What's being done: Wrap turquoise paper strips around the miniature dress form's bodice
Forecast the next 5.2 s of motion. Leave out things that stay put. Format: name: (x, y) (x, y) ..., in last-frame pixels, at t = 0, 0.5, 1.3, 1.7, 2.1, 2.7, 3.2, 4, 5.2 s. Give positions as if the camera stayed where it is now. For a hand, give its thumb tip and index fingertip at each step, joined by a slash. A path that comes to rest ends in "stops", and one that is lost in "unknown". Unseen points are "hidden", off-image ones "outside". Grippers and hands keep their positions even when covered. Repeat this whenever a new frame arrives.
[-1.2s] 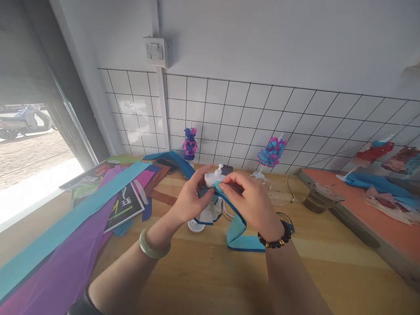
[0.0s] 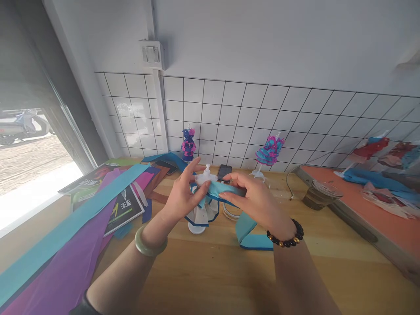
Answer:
right hand: (222, 193)/(223, 182) (220, 196)/(222, 200) (219, 189)/(221, 190) (220, 188)/(221, 192) (220, 189)/(216, 191) (222, 191)/(224, 195) (221, 193)/(216, 194) (220, 190)/(218, 192) (219, 186)/(219, 177)

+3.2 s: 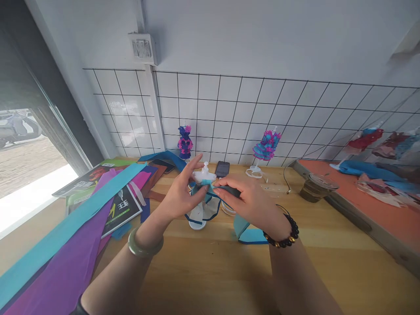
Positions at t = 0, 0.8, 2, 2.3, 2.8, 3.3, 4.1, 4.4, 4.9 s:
miniature dress form with white skirt: (201, 204) (201, 204) (203, 204) (203, 204) (198, 205) (195, 206) (192, 208) (195, 210) (192, 206)
turquoise paper strip with dark blue edge: (241, 224) (239, 223) (237, 221) (236, 222) (234, 225) (203, 180) stops
left hand: (206, 187)/(201, 155) (207, 186)/(202, 156) (208, 186)/(202, 155) (208, 186)/(201, 154) (205, 177)/(191, 149) (199, 171)/(189, 153) (195, 170)/(190, 158) (197, 172)/(192, 159) (195, 169)/(189, 156)
right hand: (217, 190)/(213, 191) (216, 186)/(215, 188) (215, 183)/(215, 173) (215, 185)/(213, 178) (208, 189)/(207, 172) (208, 188)/(204, 187) (202, 191)/(200, 198) (206, 187)/(200, 190) (205, 191)/(195, 190)

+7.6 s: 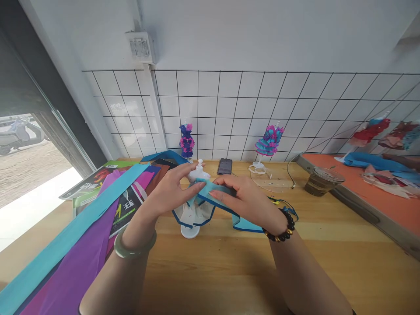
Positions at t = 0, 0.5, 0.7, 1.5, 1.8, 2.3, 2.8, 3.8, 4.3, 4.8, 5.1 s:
turquoise paper strip with dark blue edge: (236, 218) (236, 215) (236, 216) (235, 215) (234, 215) (236, 218) (240, 224) (200, 179) (200, 179) (216, 200) (220, 209)
left hand: (205, 184)/(205, 167) (206, 184)/(205, 171) (205, 184)/(205, 171) (205, 181)/(209, 169) (205, 181)/(209, 170) (207, 182)/(204, 179) (203, 180)/(201, 177) (195, 169)/(194, 164) (196, 169)/(194, 170) (200, 176)/(199, 164) (202, 181)/(204, 167)
right hand: (212, 192)/(215, 195) (213, 187)/(210, 189) (213, 188)/(209, 189) (210, 185)/(214, 187) (210, 186)/(213, 188) (208, 184)/(215, 186) (206, 185)/(210, 182) (203, 190)/(198, 195) (205, 189)/(198, 192) (223, 178)/(214, 175) (208, 184)/(210, 186)

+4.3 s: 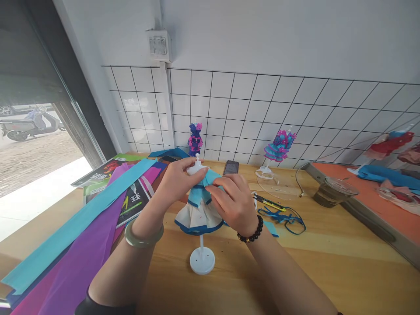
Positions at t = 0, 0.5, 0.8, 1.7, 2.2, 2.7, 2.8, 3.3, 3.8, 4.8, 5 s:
turquoise paper strip with dark blue edge: (210, 179) (225, 201) (230, 210) (231, 210) (234, 212) (239, 215) (240, 217) stops
left hand: (207, 168)/(204, 169) (211, 176)/(209, 164) (213, 180)/(215, 167) (213, 184)/(215, 170) (213, 186)/(213, 175) (213, 185)/(212, 180) (213, 186)/(212, 180) (213, 185)/(212, 179) (211, 186)/(214, 166) (212, 186)/(217, 172) (212, 187)/(217, 173)
right hand: (215, 189)/(208, 191) (234, 179)/(226, 176) (219, 184)/(220, 186) (218, 186)/(223, 190) stops

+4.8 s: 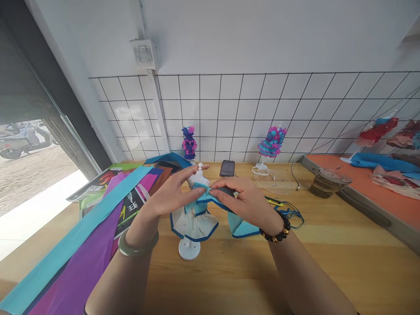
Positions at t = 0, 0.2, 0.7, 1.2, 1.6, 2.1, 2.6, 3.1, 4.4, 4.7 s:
miniature dress form with white skirt: (194, 213) (195, 213) (196, 214) (195, 213) (193, 212) (191, 211) (192, 212) (193, 214) (192, 218) (191, 221)
turquoise paper strip with dark blue edge: (234, 220) (235, 220) (234, 219) (233, 218) (231, 215) (202, 187) (200, 185) (202, 184) (225, 215) (225, 216)
left hand: (205, 189)/(209, 174) (205, 190)/(210, 175) (207, 189)/(210, 174) (209, 187)/(208, 175) (206, 183)/(205, 174) (202, 177)/(200, 172) (201, 174)/(199, 170) (201, 174)/(200, 169) (202, 191)/(207, 181) (200, 196)/(208, 182)
right hand: (213, 192)/(209, 194) (212, 191)/(213, 193) (213, 191)/(214, 194) (212, 193)/(210, 192) (212, 191)/(213, 185) (207, 194)/(204, 202) (205, 193)/(200, 196) (206, 192)/(202, 197) (207, 195)/(212, 194) (206, 197)/(209, 197)

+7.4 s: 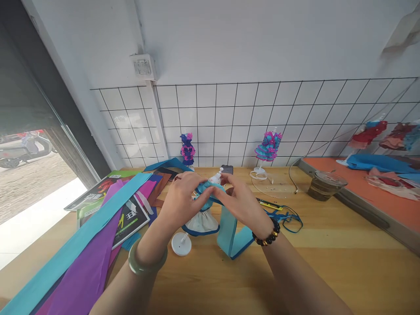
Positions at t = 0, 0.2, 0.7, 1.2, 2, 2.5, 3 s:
miniature dress form with white skirt: (201, 213) (201, 214) (199, 211) (195, 209) (194, 206) (200, 212) (202, 213)
turquoise paper strip with dark blue edge: (228, 227) (228, 228) (225, 227) (219, 220) (221, 208) (237, 227) (235, 227)
left hand: (211, 188)/(210, 183) (213, 188)/(210, 184) (208, 184)/(206, 183) (203, 181)/(201, 179) (196, 177)/(198, 176) (205, 182)/(206, 180) (209, 183)/(209, 184)
right hand: (213, 187)/(215, 179) (212, 190)/(214, 183) (210, 192)/(214, 172) (216, 179)/(215, 172) (215, 184)/(220, 201) (211, 188)/(217, 195) (215, 188)/(214, 191)

